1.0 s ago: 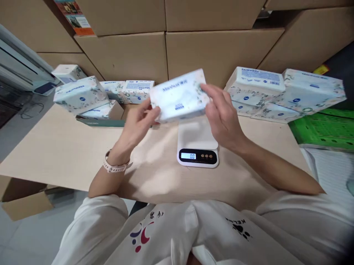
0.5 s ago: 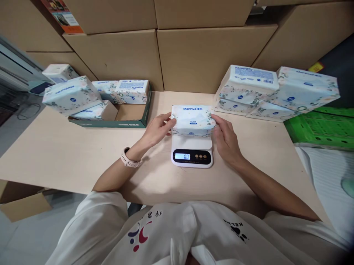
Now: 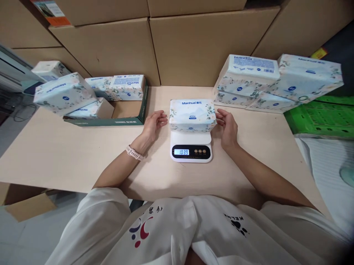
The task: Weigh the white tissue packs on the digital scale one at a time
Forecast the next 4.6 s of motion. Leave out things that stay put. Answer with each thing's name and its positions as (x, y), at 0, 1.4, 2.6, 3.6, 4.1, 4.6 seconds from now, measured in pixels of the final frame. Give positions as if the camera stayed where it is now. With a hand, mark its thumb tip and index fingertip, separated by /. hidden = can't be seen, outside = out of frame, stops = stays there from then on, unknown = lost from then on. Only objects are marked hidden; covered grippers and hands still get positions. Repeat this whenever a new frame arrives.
white floral tissue pack: (192, 115) (192, 115) (192, 115) outside (308, 57) (308, 57)
left hand: (162, 112)/(163, 113) (165, 118)/(164, 116) (163, 116)/(162, 116) (306, 59)/(332, 60) (254, 75)/(277, 46) (30, 79)/(42, 78)
right hand: (229, 112)/(215, 111) (232, 111)/(210, 115) (224, 121)/(215, 119) outside unknown

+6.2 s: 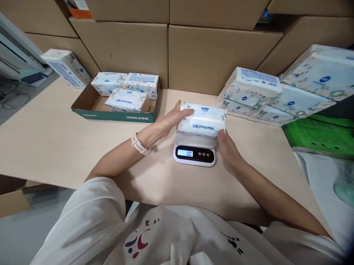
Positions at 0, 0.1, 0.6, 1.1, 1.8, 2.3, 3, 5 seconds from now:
white floral tissue pack: (202, 120) (202, 119) (202, 121) (202, 121) (202, 121) (202, 121) (220, 120) (280, 58)
left hand: (193, 110)/(189, 101) (192, 111)/(189, 104) (170, 112)/(170, 108) (172, 108)/(179, 111) (179, 114)/(181, 114) (181, 119)/(181, 113) (198, 127)/(196, 118) (265, 72)/(294, 50)
right hand: (219, 127)/(206, 120) (218, 127)/(207, 121) (245, 120)/(225, 117) (242, 121)/(223, 119) (240, 123)/(222, 119) (237, 124)/(222, 120) (234, 134)/(238, 114) unknown

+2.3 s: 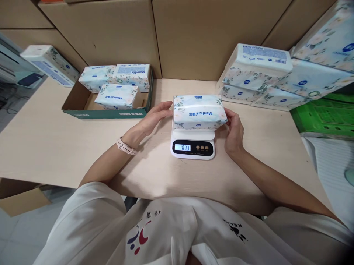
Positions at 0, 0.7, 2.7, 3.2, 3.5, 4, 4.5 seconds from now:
white floral tissue pack: (199, 112) (217, 110) (289, 27) (286, 31) stops
white floral tissue pack: (117, 96) (117, 96) (117, 96) (117, 96) (117, 96) (123, 96) (182, 89)
left hand: (175, 113)/(176, 106) (193, 120)/(191, 110) (270, 47)/(309, 13) (249, 57)/(271, 6) unknown
right hand: (236, 114)/(220, 109) (232, 126)/(238, 102) unknown

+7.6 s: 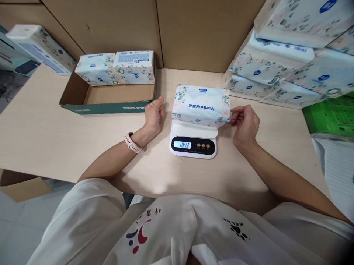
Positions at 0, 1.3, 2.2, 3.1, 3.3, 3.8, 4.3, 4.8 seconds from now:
white floral tissue pack: (201, 105) (201, 105) (285, 125) (280, 108) stops
white floral tissue pack: (134, 67) (134, 67) (134, 67) (134, 67) (134, 67) (132, 69) (130, 69) (108, 6)
left hand: (168, 93)/(153, 110) (160, 96)/(169, 107) (294, 127)/(274, 129) (138, 61)/(126, 52) (138, 50)/(128, 53) (112, 42)/(112, 53) (114, 64)/(120, 75) (76, 20)/(95, 25)
right hand: (247, 99)/(232, 113) (255, 106)/(229, 115) (324, 125)/(315, 131) (256, 133)/(278, 120) (219, 138)/(218, 131) (137, 40)/(144, 62) (127, 59)/(140, 64) (145, 28)/outside

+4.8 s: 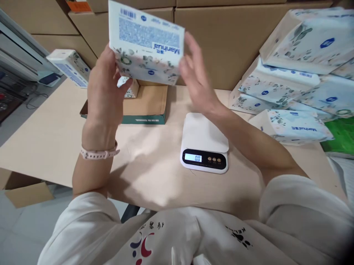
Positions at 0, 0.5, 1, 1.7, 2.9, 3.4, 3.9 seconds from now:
white floral tissue pack: (147, 44) (220, 116) (213, 123) (210, 123) stops
left hand: (116, 52)/(130, 55) (199, 151)/(200, 122) (192, 148)/(192, 126) (169, 130)/(165, 124) (171, 134)/(168, 127) (171, 135)/(169, 127) unknown
right hand: (171, 58)/(170, 32) (245, 150)/(250, 119) (240, 150)/(242, 123) (254, 142)/(241, 130) (253, 141)/(235, 136) (252, 141)/(234, 137) (231, 147)/(224, 125)

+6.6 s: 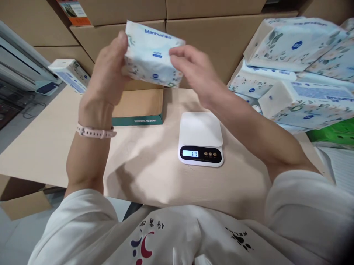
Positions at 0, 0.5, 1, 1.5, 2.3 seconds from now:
white floral tissue pack: (154, 54) (203, 117) stops
left hand: (121, 34)/(143, 44) (184, 124)/(184, 108) (166, 125)/(164, 121) (168, 128)/(167, 123) (172, 132)/(174, 127)
right hand: (170, 56)/(164, 57) (222, 127)/(218, 115) (244, 127)/(237, 124) (249, 126)/(232, 125) (237, 130)/(224, 123)

